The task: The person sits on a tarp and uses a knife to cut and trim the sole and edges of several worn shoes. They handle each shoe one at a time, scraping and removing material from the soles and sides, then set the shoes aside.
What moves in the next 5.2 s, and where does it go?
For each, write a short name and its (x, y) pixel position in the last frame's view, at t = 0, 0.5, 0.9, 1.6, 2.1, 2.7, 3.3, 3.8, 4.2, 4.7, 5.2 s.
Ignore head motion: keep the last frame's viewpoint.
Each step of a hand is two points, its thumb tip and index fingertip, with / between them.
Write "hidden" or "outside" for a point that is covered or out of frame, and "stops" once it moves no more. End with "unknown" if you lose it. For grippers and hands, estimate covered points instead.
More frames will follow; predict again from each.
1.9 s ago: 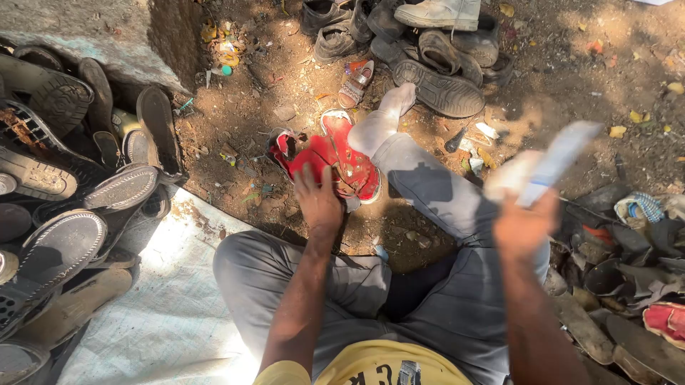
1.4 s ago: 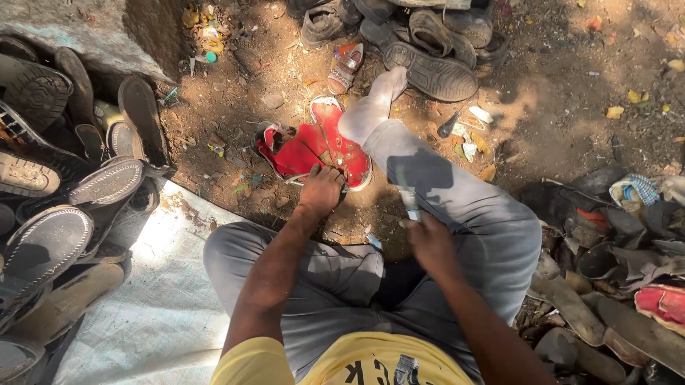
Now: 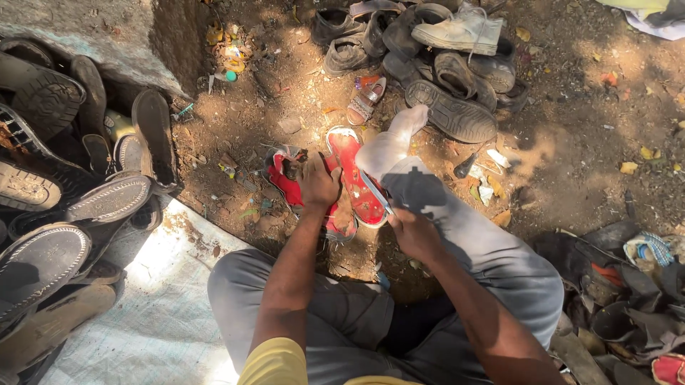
knife with blue handle: (377, 195) (331, 145) (335, 156) (364, 203) (345, 185) (346, 193) (353, 208) (391, 221) (380, 199) (382, 207) (386, 215)
red-lined sneaker upper: (305, 187) (303, 198) (298, 201) (299, 201) (295, 210) (296, 220) (304, 225) (290, 226) (290, 220) (292, 216) (325, 125)
left hand: (339, 168)/(313, 150) (330, 161)/(325, 166) (329, 170)/(325, 163) (324, 167)/(317, 167) (315, 177)/(308, 179) (314, 190)/(305, 186) (310, 201)/(303, 205) (347, 194)/(337, 175) (353, 185)/(353, 175) (314, 214)/(307, 206) (388, 158)/(380, 150)
right hand: (393, 219)/(391, 203) (348, 163)/(346, 150) (354, 176)/(349, 164) (387, 228)/(378, 200) (359, 200)/(354, 183) (361, 210)/(357, 198) (366, 208)/(371, 212) (399, 234)/(400, 226) (393, 228)/(393, 211) (393, 233)/(393, 216) (396, 230)/(396, 222)

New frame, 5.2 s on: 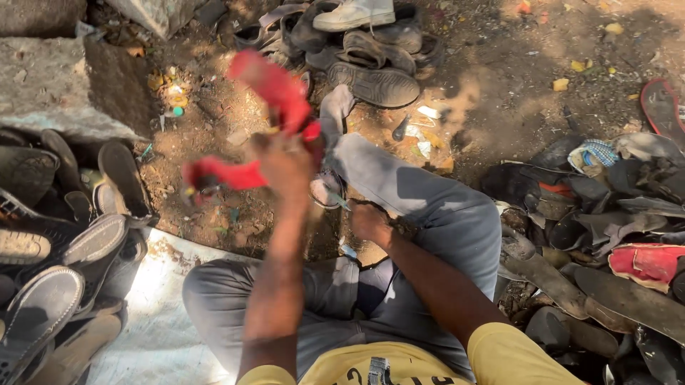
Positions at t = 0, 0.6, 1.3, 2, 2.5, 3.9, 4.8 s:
knife with blue handle: (340, 201) (348, 188) (354, 156) (371, 91) (303, 231) (327, 196) (299, 176)
red-lined sneaker upper: (268, 134) (390, 146) (587, 165) stops
white-edged sneaker sole: (326, 184) (307, 166) (5, 188) hidden hidden hidden hidden
worn brown shoe (upper): (374, 84) (374, 84) (374, 84) (358, 95) (287, 191) (286, 183) (286, 176)
left hand: (302, 143)/(293, 138) (323, 190)/(304, 193) (44, 202)/(25, 213) (265, 190)/(260, 190) (260, 183)/(276, 187) (287, 198)/(274, 185) (291, 189)/(284, 184)
right hand: (352, 213)/(352, 205) (357, 207)/(359, 198) (352, 178)/(348, 173) (375, 127)/(385, 110) (330, 215)/(324, 208) (335, 214)/(341, 204) (309, 186)/(314, 184)

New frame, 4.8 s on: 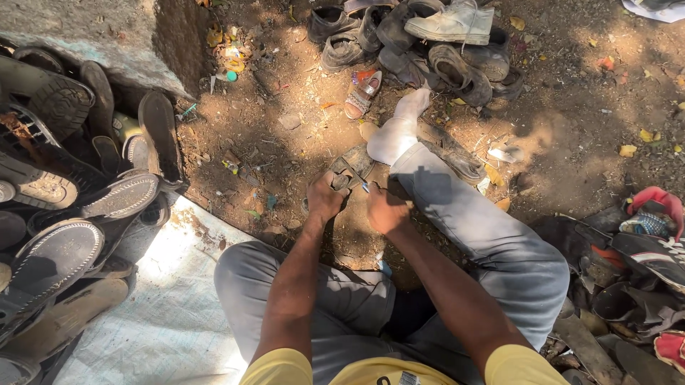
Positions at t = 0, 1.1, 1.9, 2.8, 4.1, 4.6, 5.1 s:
knife with blue handle: (359, 179) (362, 198) (351, 198) (339, 212) (367, 242) (372, 213) (378, 221)
worn brown shoe (upper): (342, 174) (345, 173) (342, 173) (340, 172) (357, 192) (354, 174) (357, 167)
left hand: (347, 190)/(341, 182) (345, 188)/(338, 182) (342, 188)/(337, 184) (336, 183)/(327, 181) (360, 222)/(350, 206) (372, 190)/(363, 181) (365, 183)/(361, 188)
right hand: (369, 192)/(372, 189) (372, 223)/(375, 210) (356, 209)/(353, 208) (341, 233)/(338, 233) (369, 257)/(376, 245) (376, 225)/(380, 217) (382, 239)/(384, 236)

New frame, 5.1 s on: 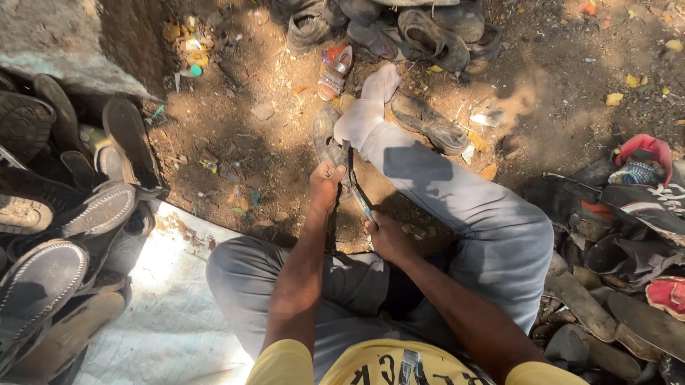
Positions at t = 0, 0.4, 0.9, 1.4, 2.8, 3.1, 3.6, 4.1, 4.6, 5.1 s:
knife with blue handle: (362, 205) (357, 218) (353, 183) (354, 187) (361, 202) (359, 201) (355, 212) (360, 219) (373, 215) (373, 214)
worn brown shoe (upper): (334, 153) (332, 160) (335, 156) (336, 156) (342, 150) (343, 149) (341, 150) (342, 156) (348, 156) (350, 154)
left hand: (344, 167)/(341, 173) (335, 168)/(336, 165) (331, 173)/(335, 166) (329, 170)/(332, 164) (346, 161)/(349, 159) (343, 159)/(347, 155) (340, 163)/(341, 154) (343, 189)/(347, 183) (370, 188)/(364, 188) (380, 181)/(375, 176)
right hand: (367, 222)/(369, 219) (363, 227)/(365, 218) (356, 191)/(362, 182) (358, 197)/(364, 185) (358, 214)/(363, 216) (354, 211)/(358, 209) (353, 229)/(358, 223) (364, 239)/(367, 236) (371, 231)/(372, 227) (372, 227)/(372, 222)

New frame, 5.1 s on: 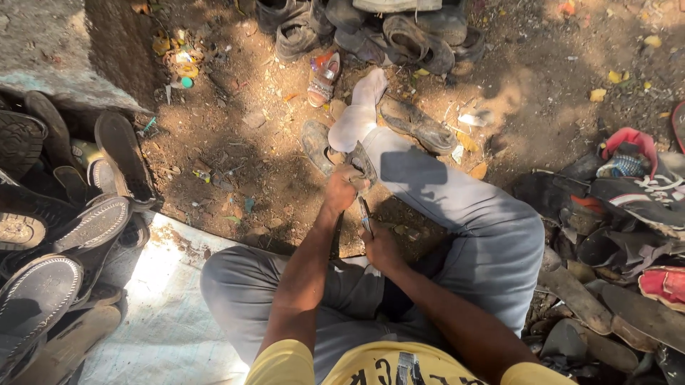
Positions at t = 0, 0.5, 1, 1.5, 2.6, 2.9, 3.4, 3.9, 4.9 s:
knife with blue handle: (365, 217) (353, 203) (358, 211) (357, 201) (349, 202) (345, 212) (345, 220) (350, 194) (345, 228)
worn brown shoe (upper): (338, 158) (335, 156) (343, 161) (319, 200) (320, 184) (318, 186) (323, 183) (327, 172) (324, 179)
left hand: (370, 184)/(365, 179) (362, 172)/(359, 168) (341, 182)/(348, 175) (346, 187)/(336, 190) (327, 169)/(328, 173) (321, 167)/(323, 165) (322, 192)/(309, 187) (333, 194)/(324, 184) (331, 189)/(331, 187)
right hand: (364, 230)/(365, 225) (347, 210)/(349, 209) (359, 227)/(362, 222) (365, 216)/(368, 207) (355, 220)/(361, 217) (352, 232)/(352, 225) (355, 238)/(358, 224) (361, 207)/(361, 194) (345, 240)/(349, 235)

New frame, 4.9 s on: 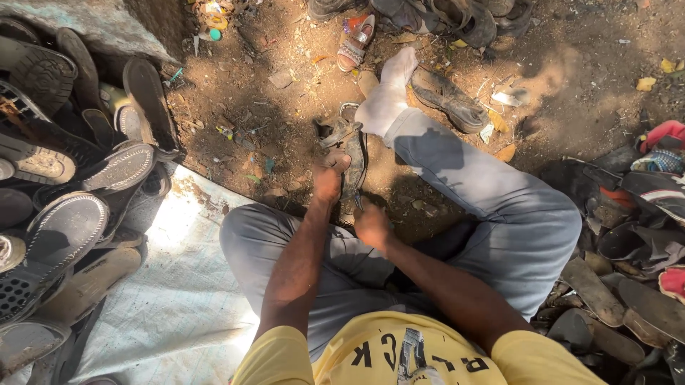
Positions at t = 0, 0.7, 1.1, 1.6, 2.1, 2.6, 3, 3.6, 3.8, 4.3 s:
knife with blue handle: (358, 201) (360, 211) (370, 203) (386, 190) (349, 172) (355, 189) (349, 193) (374, 183) (366, 186) (369, 175)
worn brown shoe (upper): (342, 150) (346, 153) (350, 153) (328, 157) (320, 164) (315, 178) (308, 190) (334, 142) (333, 136) (332, 148)
left hand: (349, 161)/(349, 159) (345, 158)/(347, 154) (351, 157)/(357, 156) (344, 167)/(323, 167) (340, 174)/(331, 175) (336, 179)/(330, 189) (327, 189)/(323, 197) (348, 156)/(332, 155) (348, 157)/(332, 152) (347, 179)/(333, 159)
right hand: (356, 213)/(360, 209) (358, 219)/(358, 224) (342, 245)/(340, 241) (402, 217)/(400, 198) (362, 190)/(358, 171) (370, 204)/(365, 190) (374, 216)/(359, 197) (388, 198)/(386, 187) (376, 201)/(375, 192) (387, 195)/(384, 182)

